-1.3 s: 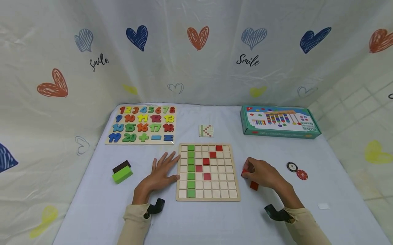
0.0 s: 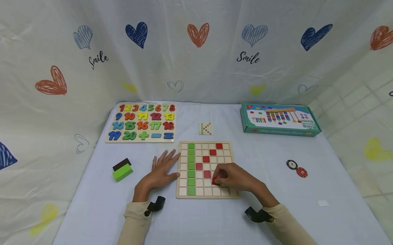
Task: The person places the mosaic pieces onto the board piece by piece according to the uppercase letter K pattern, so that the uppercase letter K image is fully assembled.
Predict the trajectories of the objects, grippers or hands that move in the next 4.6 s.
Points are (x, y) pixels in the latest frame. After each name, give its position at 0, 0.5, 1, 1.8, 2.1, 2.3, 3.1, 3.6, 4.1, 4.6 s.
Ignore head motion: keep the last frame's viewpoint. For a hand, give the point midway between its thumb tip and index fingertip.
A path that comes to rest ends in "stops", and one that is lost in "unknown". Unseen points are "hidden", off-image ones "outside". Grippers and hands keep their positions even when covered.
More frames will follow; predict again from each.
red square mosaic tile: (254, 183) (254, 183) (254, 183) (254, 183) (254, 183) (254, 183) hidden hidden (235, 178) (225, 191)
right hand: (220, 182) (220, 183) (220, 183) (229, 172) (248, 171) (256, 178) (257, 184) (256, 183) (240, 181) (229, 192)

